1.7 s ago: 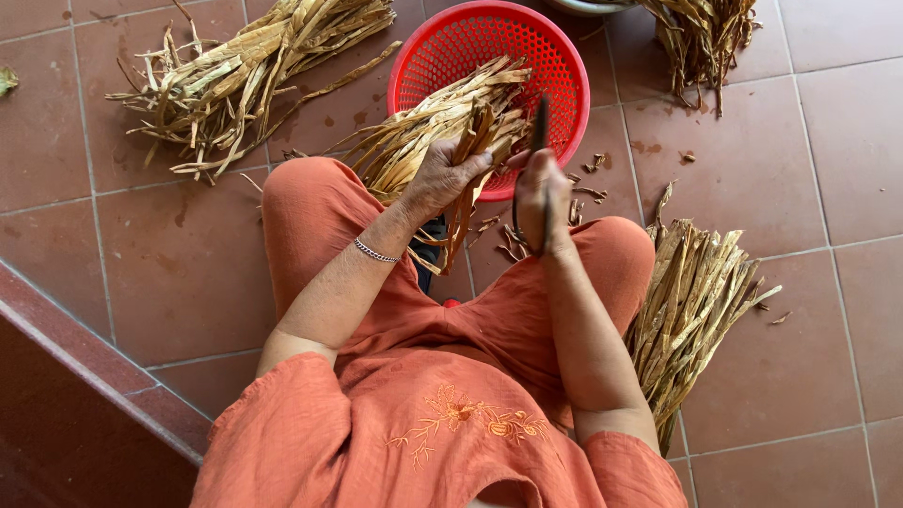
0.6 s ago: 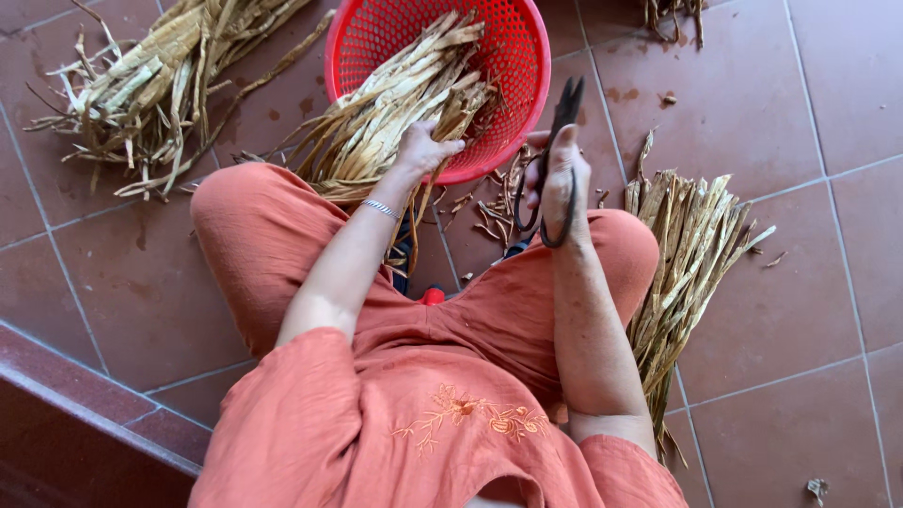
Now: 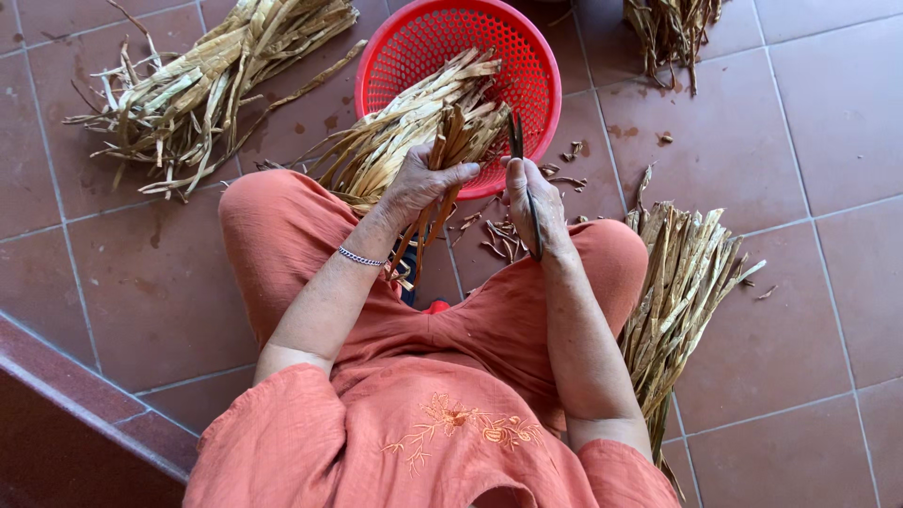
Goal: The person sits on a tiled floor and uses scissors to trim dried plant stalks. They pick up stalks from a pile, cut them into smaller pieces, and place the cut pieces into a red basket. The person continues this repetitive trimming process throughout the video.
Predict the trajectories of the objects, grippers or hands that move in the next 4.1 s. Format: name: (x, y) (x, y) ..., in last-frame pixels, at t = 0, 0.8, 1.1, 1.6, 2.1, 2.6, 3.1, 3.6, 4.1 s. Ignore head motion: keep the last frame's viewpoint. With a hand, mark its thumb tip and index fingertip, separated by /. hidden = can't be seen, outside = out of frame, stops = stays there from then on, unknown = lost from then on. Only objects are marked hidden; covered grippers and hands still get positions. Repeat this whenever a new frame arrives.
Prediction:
black metal scissors: (523, 176) (538, 155) (538, 159) (533, 162) (544, 189) (519, 195) (568, 185) (585, 196) (585, 193)
small bunch of dried stalks: (437, 172) (451, 186) (447, 183) (448, 182) (425, 164) (457, 177) (434, 174) (458, 164) (448, 166)
left hand: (473, 170)/(470, 166) (480, 180)/(487, 177) (478, 179)/(480, 174) (479, 170)/(484, 164) (449, 143)/(453, 140) (489, 164)/(492, 164) (453, 145)/(462, 158) (472, 150)/(479, 144) (463, 149)/(461, 148)
right hand: (519, 161)/(509, 160) (503, 160)/(517, 131) (503, 171)/(513, 142) (501, 177)/(509, 149) (524, 181)/(527, 183) (511, 192)/(502, 192) (584, 170)/(544, 180) (608, 185)/(562, 186) (601, 168)/(563, 171)

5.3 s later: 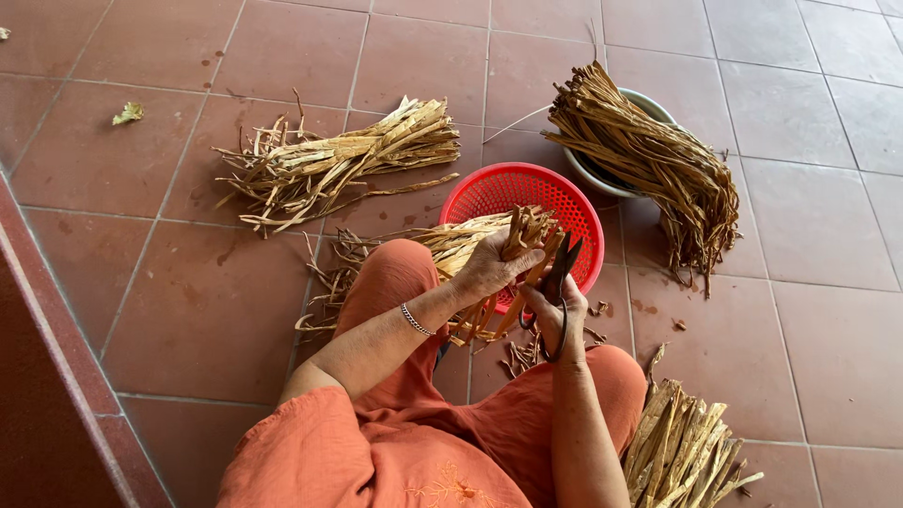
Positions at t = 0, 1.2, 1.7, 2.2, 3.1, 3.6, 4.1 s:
black metal scissors: (553, 289) (546, 313) (547, 315) (544, 315) (548, 320) (558, 321) (630, 367)
small bunch of dried stalks: (508, 264) (506, 274) (506, 277) (505, 282) (482, 303) (487, 318) (456, 259)
left hand: (539, 255)/(538, 248) (536, 282)/(541, 271) (531, 281)/(535, 277) (534, 278)/(539, 273) (506, 314)/(506, 306) (510, 325)/(508, 323) (495, 248)/(486, 243)
right hand: (524, 287)/(534, 276) (539, 301)/(536, 298) (540, 302)/(537, 294) (541, 305)/(535, 304) (532, 307)/(534, 306) (543, 310)/(542, 309) (615, 346)/(611, 344)

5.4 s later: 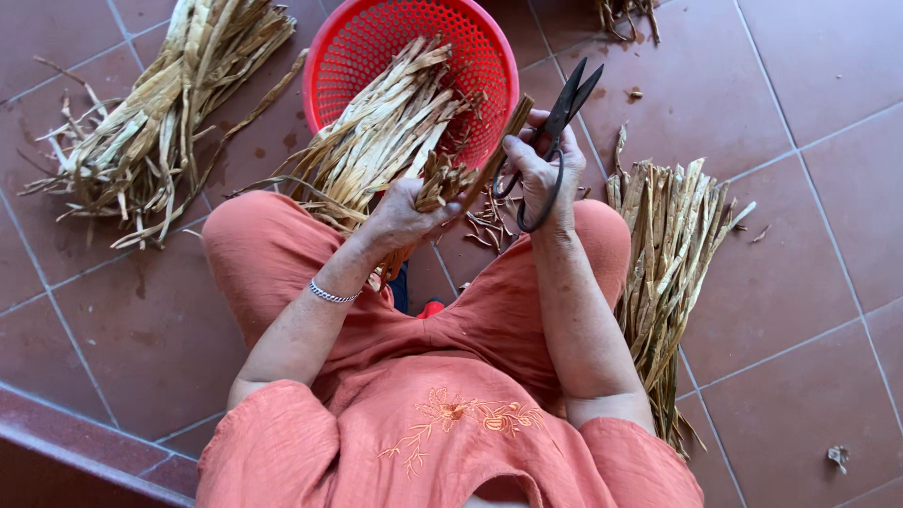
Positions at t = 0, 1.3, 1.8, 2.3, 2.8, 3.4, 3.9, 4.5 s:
black metal scissors: (549, 138) (477, 167) (525, 159) (552, 172) (539, 161) (528, 150) (523, 156) (494, 166)
small bunch of dried stalks: (426, 205) (414, 165) (388, 143) (411, 182) (406, 159) (387, 196) (393, 193) (418, 144)
left hand: (455, 207)/(460, 200) (442, 144)/(445, 151) (411, 110)/(413, 114) (435, 150)/(435, 152) (438, 131)/(439, 130) (413, 192)/(417, 178) (427, 178)/(430, 170) (453, 129)/(455, 124)
right hand: (509, 138)/(528, 115) (466, 161)/(466, 168) (540, 140)/(501, 143) (560, 158)/(527, 158) (539, 141)/(513, 147) (518, 132)/(512, 126) (511, 142)/(511, 142) (479, 157)/(475, 146)

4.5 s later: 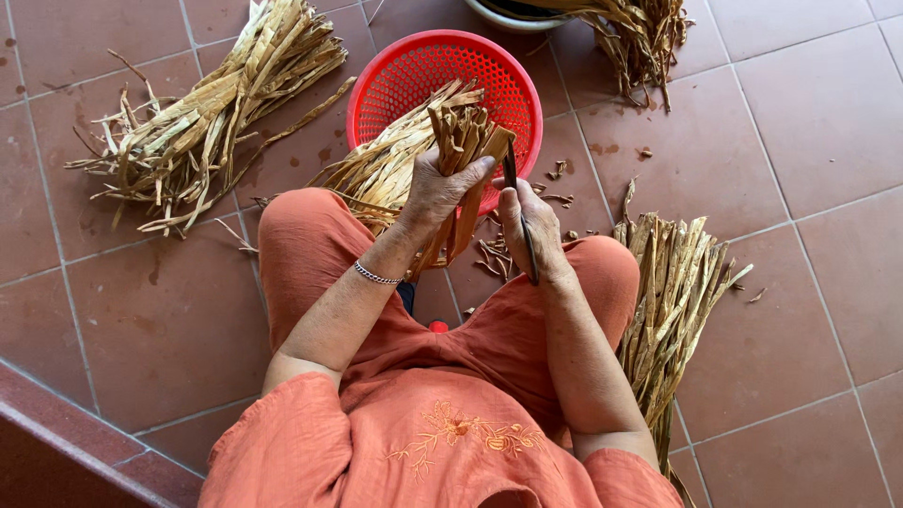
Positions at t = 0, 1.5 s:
black metal scissors: (518, 200) (508, 166)
left hand: (485, 163)/(488, 159) (467, 148)/(474, 139)
right hand: (507, 190)/(501, 181) (477, 161)/(486, 148)

